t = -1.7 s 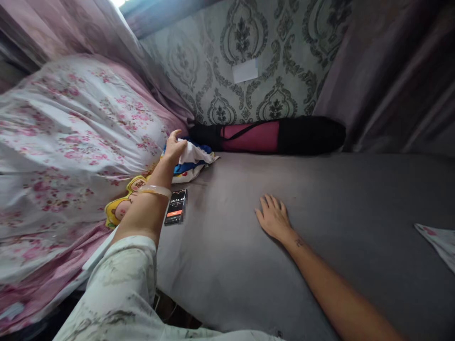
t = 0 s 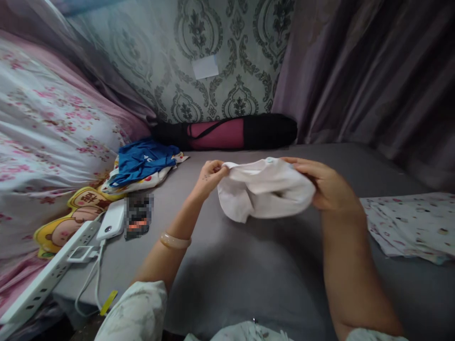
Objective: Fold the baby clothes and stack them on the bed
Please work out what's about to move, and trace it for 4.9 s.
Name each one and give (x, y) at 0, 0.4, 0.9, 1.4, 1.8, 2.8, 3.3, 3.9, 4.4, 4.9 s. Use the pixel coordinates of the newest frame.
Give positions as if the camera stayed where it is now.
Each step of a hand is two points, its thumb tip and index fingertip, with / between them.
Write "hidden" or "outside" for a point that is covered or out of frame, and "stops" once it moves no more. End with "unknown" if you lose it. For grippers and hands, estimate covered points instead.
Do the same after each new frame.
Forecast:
white long-sleeved baby shirt: (264, 188) (271, 202) (272, 203) (259, 196) (244, 176) (242, 176) (250, 157) (254, 170) (251, 151) (253, 160)
left hand: (228, 167)/(227, 170) (234, 173)/(234, 181) (237, 185)/(237, 179) (213, 170)/(212, 171) (201, 146)/(198, 146) (206, 149)/(203, 150) (206, 136)/(205, 139) (209, 126)/(209, 130) (202, 113)/(204, 119) (188, 118)/(194, 120)
right hand: (285, 163)/(275, 162) (289, 174)/(287, 172) (296, 174)/(295, 174) (288, 164)/(284, 167) (270, 147)/(275, 153) (289, 146)/(294, 149) (300, 136)/(296, 137) (301, 120)/(298, 122) (304, 103)/(298, 110) (315, 102)/(308, 108)

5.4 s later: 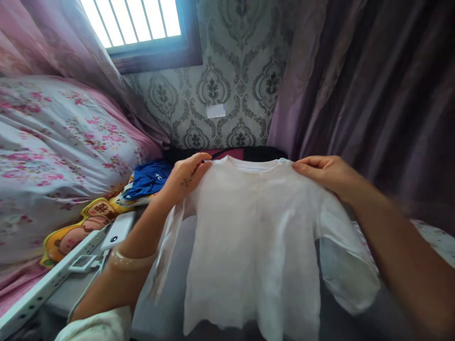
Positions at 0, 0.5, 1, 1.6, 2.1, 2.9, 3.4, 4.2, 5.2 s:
white long-sleeved baby shirt: (255, 244) (245, 250) (244, 232) (243, 224) (242, 225) (246, 221) (249, 222) (247, 219) (244, 220)
left hand: (210, 167)/(213, 163) (222, 198)/(222, 200) (223, 192)/(222, 194) (227, 190)/(226, 188) (238, 198)/(233, 191) (237, 198)/(233, 192) (264, 198)/(267, 195) (279, 203)/(272, 195) (275, 206)/(271, 195)

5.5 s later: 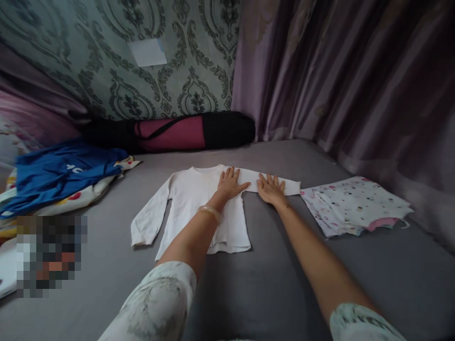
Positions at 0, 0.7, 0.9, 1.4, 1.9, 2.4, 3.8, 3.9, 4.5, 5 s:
left hand: (250, 183)/(238, 170) (221, 199)/(220, 186) (195, 200)/(195, 190) (167, 221)/(160, 215) (146, 242)/(150, 234) (104, 208)/(108, 210) (145, 194)/(142, 188) (137, 195)/(132, 190) (146, 206)/(144, 209) (169, 260)/(167, 243)
right hand: (259, 180)/(261, 175) (261, 180)/(265, 173) (229, 180)/(233, 170) (214, 174)/(220, 166) (196, 179)/(198, 170) (172, 182)/(173, 175) (167, 186)/(171, 177) (167, 186)/(171, 177) (230, 192)/(228, 193) (243, 247)/(243, 232)

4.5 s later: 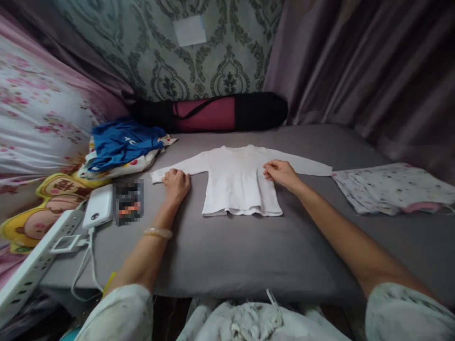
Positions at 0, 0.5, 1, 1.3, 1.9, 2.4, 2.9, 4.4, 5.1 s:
left hand: (189, 175)/(186, 178) (216, 215)/(209, 204) (213, 205)/(208, 194) (209, 204)/(208, 193) (197, 211)/(208, 197) (199, 213)/(206, 214) (229, 177)/(230, 179) (279, 194)/(276, 183) (294, 209)/(283, 191)
right hand: (264, 167)/(262, 168) (277, 214)/(275, 203) (275, 211)/(274, 202) (279, 208)/(275, 202) (294, 208)/(285, 205) (292, 212)/(286, 217) (256, 170)/(251, 169) (280, 169)/(274, 169) (265, 170)/(262, 168)

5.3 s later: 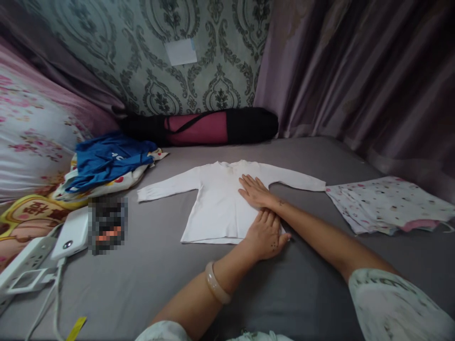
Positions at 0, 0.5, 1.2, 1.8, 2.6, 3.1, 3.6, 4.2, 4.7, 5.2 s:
left hand: (292, 237)/(281, 215) (300, 251)/(290, 220) (231, 211)/(214, 198) (202, 202)/(199, 203) (194, 211)/(192, 212) (188, 221)/(188, 223) (182, 202)/(181, 206) (240, 218)/(231, 201) unknown
right hand: (239, 190)/(239, 179) (236, 170)/(240, 162) (205, 181)/(207, 172) (199, 176)/(200, 170) (188, 182)/(188, 183) (204, 178)/(201, 174) (180, 244)/(179, 226) (250, 198)/(248, 187) (260, 236)/(251, 217) (294, 191)/(286, 195)

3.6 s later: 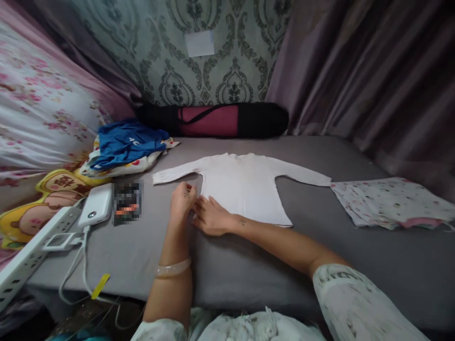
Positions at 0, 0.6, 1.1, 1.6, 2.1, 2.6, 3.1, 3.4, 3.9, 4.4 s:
left hand: (194, 187)/(192, 191) (248, 205)/(239, 190) unknown
right hand: (192, 222)/(190, 208) (258, 188)/(256, 178) (266, 222)/(258, 205) (301, 183)/(293, 187) (321, 181)/(321, 178) (310, 148)/(311, 150) (325, 143)/(326, 143) (317, 132)/(319, 135) (286, 126)/(285, 133) (251, 143)/(251, 147)

